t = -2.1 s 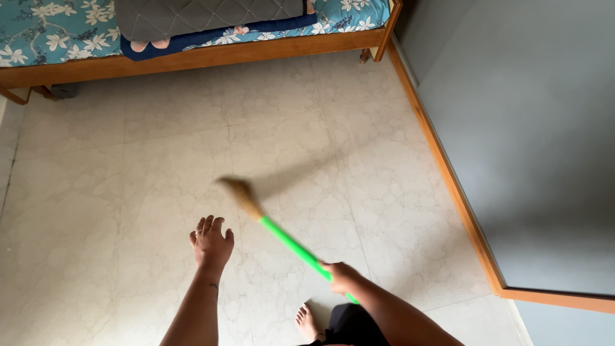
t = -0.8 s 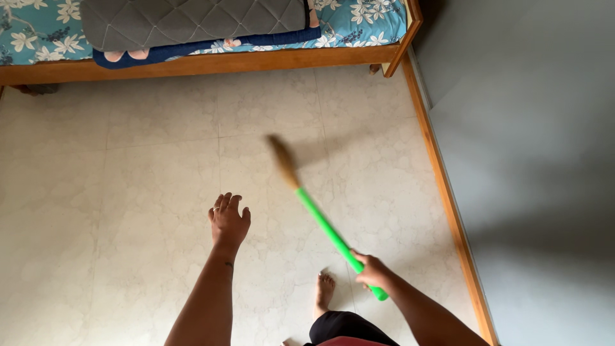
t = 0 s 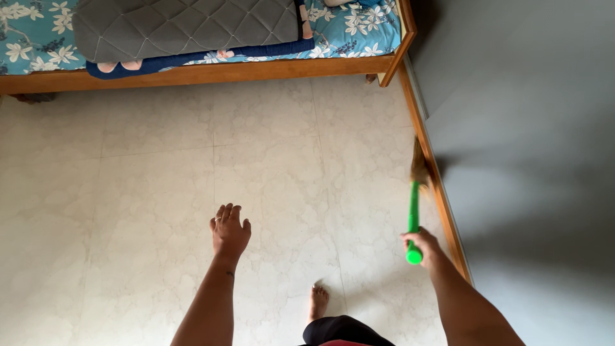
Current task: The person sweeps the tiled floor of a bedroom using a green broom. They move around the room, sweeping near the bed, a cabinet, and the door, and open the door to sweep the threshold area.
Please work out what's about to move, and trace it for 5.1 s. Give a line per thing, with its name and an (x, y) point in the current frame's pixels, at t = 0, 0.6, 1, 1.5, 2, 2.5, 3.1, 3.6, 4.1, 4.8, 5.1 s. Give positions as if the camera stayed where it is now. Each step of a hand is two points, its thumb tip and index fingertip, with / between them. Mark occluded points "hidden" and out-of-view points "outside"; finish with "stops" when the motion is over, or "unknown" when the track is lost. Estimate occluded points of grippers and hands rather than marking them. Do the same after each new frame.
green-handled grass broom: (414, 201) (297, 217) (270, 198) (301, 236) (274, 212) (176, 254) (218, 242) (149, 289) (198, 268) (162, 332) (134, 304)
left hand: (245, 221)/(237, 208) (234, 250)/(224, 239) (244, 241)/(235, 233) (288, 260)/(288, 268) (277, 254)/(273, 255) (199, 299)/(196, 311) (233, 292)/(226, 290) (185, 324)/(183, 326) (212, 338)/(208, 334) outside outside
right hand: (399, 233)/(403, 228) (328, 274)/(325, 243) (278, 266)/(292, 236) (283, 304)/(276, 283) (316, 245)/(316, 235) (309, 232)/(307, 224) (283, 220)/(278, 184) (279, 235)/(275, 203) (274, 243)/(263, 211) (286, 250)/(269, 221) (291, 248)/(277, 219)

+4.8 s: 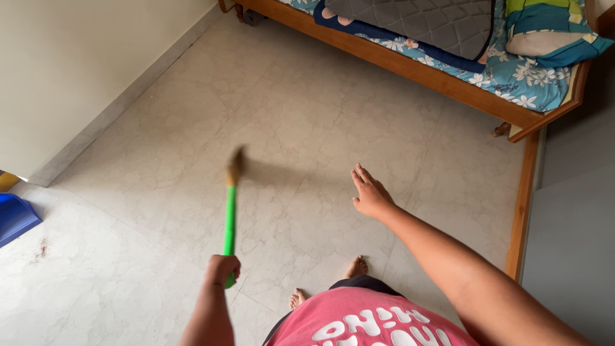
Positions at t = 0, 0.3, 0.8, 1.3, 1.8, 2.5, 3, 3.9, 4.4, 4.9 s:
green-handled grass broom: (231, 214) (231, 177) (312, 189) (259, 163) (358, 125) (465, 185) (421, 157) (441, 140) (425, 157) (306, 132)
left hand: (235, 269)/(236, 271) (243, 240)/(240, 241) (273, 229)/(273, 229) (243, 212)/(239, 213) (322, 179)/(315, 173) (439, 205)/(424, 202) (409, 182)/(397, 188) (409, 167)/(399, 165) (399, 181)/(388, 182) (313, 166)/(307, 174)
right hand: (356, 199)/(354, 170) (360, 201)/(361, 172) (391, 205)/(398, 176) (398, 207)/(410, 178) (425, 194)/(447, 165) (506, 237)/(543, 220) (494, 238)/(524, 219) (483, 199)/(505, 179) (488, 237)/(511, 221) (443, 200)/(454, 178)

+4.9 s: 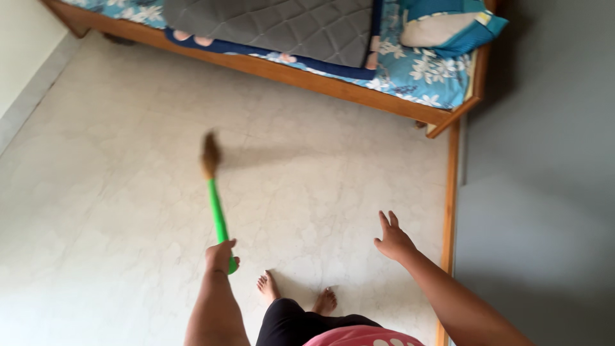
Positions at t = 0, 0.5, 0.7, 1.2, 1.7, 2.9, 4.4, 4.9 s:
green-handled grass broom: (215, 202) (239, 188) (290, 190) (293, 171) (174, 178) (242, 141) (191, 233) (143, 315)
left hand: (235, 240)/(231, 248) (247, 249)/(236, 254) (275, 237)/(267, 239) (287, 211)/(278, 217) (211, 219)/(203, 225) (235, 178)/(228, 186) (216, 292)/(207, 301) outside
right hand: (377, 241)/(383, 212) (369, 231)/(372, 202) (371, 229)/(373, 201) (369, 224)/(376, 195) (343, 208)/(348, 181) (336, 209)/(344, 191) (289, 194)/(278, 178) (284, 236)/(272, 221)

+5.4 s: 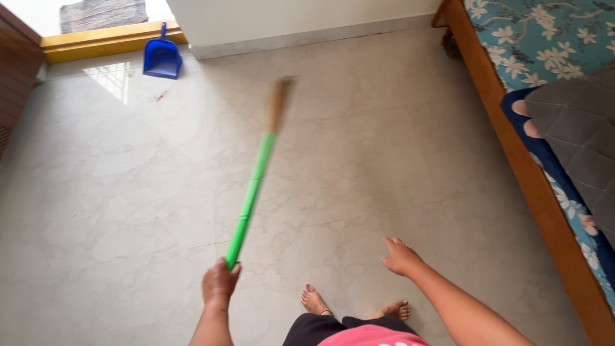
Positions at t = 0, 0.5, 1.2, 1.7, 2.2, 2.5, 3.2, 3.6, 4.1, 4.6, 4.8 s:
green-handled grass broom: (255, 183) (296, 226) (200, 181) (254, 246) (180, 230) (217, 219) (178, 236) (216, 186) (286, 206) (270, 126) (333, 111)
left hand: (239, 264)/(227, 268) (254, 273)/(246, 268) (193, 266)/(180, 278) (210, 308)/(198, 307) (169, 298)/(157, 309) (185, 300)/(171, 309) (165, 300)/(153, 307) (198, 261)/(185, 273) (252, 255)/(239, 257) (266, 186)/(251, 198) (307, 165)/(290, 173)
right hand: (384, 259)/(386, 237) (372, 234)/(370, 212) (365, 227)/(363, 206) (324, 210)/(322, 177) (331, 221)/(329, 188) (326, 221)/(321, 189) (326, 216)/(324, 183) (328, 215)/(326, 183) (357, 206)/(357, 177) (394, 163)/(401, 139) (412, 155)/(422, 133)

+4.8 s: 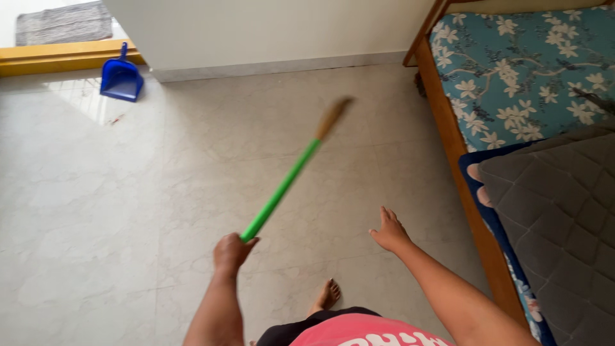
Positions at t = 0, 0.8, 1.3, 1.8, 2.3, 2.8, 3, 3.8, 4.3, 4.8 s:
green-handled grass broom: (290, 178) (256, 160) (334, 133) (315, 100) (230, 95) (350, 103) (367, 89) (352, 41) (395, 39) (412, 60)
left hand: (259, 240)/(241, 247) (257, 205)/(242, 217) (310, 166)/(295, 166) (294, 135)/(284, 145) (233, 143)/(226, 159) (321, 121)/(309, 118) (336, 110)/(327, 105) (347, 77)/(338, 84) (394, 69)/(390, 83) (295, 76)/(293, 84)
right hand: (372, 232)/(384, 205) (389, 218)/(395, 197) (389, 185)/(402, 171) (381, 149)/(391, 141) (351, 122)/(356, 111) (357, 112)/(363, 98) (375, 106)/(383, 93) (413, 99)/(426, 89) (387, 69)/(390, 67) (407, 85)/(409, 84)

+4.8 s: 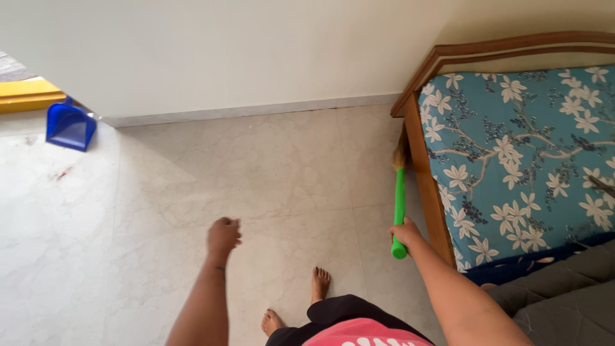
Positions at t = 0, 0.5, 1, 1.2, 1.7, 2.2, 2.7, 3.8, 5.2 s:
green-handled grass broom: (400, 192) (394, 186) (342, 185) (313, 194) (358, 210) (208, 226) (234, 226) (263, 243) (166, 283)
left hand: (237, 220)/(237, 226) (209, 238)/(209, 244) (184, 274)/(184, 281) (178, 280)/(174, 283) (150, 279)/(131, 273) outside/(40, 345) (32, 338)/(17, 332) (56, 326)/(43, 318) (62, 326)/(52, 320)
right hand: (390, 232)/(393, 222) (393, 241)/(401, 217) (362, 231)/(358, 203) (357, 241)/(346, 211) (353, 248)/(356, 237) (245, 267)/(237, 236) (251, 276)/(260, 243) (269, 287)/(277, 257) (190, 332)/(203, 289)

